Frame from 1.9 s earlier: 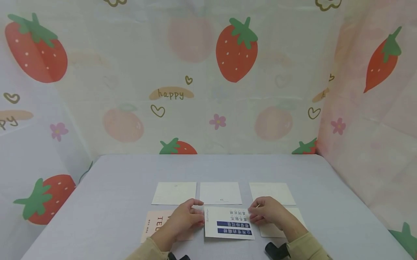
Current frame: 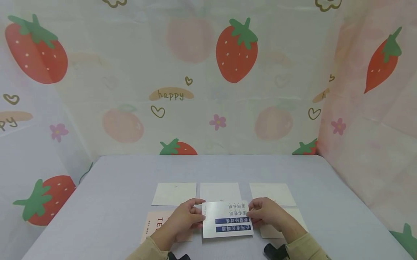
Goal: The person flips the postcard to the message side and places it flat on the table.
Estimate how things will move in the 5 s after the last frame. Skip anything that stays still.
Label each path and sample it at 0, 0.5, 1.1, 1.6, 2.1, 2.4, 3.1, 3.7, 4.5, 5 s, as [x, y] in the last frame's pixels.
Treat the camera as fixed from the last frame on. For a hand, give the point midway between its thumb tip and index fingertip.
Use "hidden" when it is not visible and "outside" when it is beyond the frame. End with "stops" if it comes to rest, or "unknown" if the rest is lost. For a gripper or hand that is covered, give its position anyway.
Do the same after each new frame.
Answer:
white postcard with blue stripes and Chinese text: [227, 219] [225, 217] [224, 213] [224, 211] [222, 210] [222, 210] [223, 208] [223, 209] [223, 213] [222, 213]

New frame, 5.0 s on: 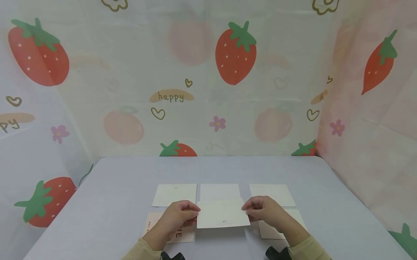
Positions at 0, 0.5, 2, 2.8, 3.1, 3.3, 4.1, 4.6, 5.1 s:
white postcard with blue stripes and Chinese text: [222, 214] [223, 214] [223, 219] [225, 223] stops

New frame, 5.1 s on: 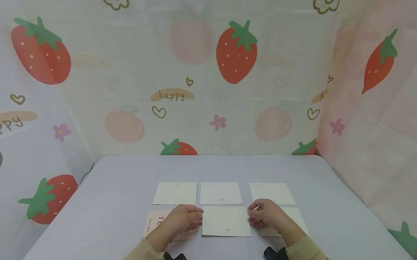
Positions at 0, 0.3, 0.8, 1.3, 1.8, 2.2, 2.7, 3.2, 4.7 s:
left hand: [201, 209] [200, 208] [195, 205] [182, 203] [164, 206] [151, 208] [140, 209] [140, 209] [148, 211]
right hand: [243, 207] [243, 206] [235, 197] [223, 193] [207, 196] [197, 202] [191, 207] stops

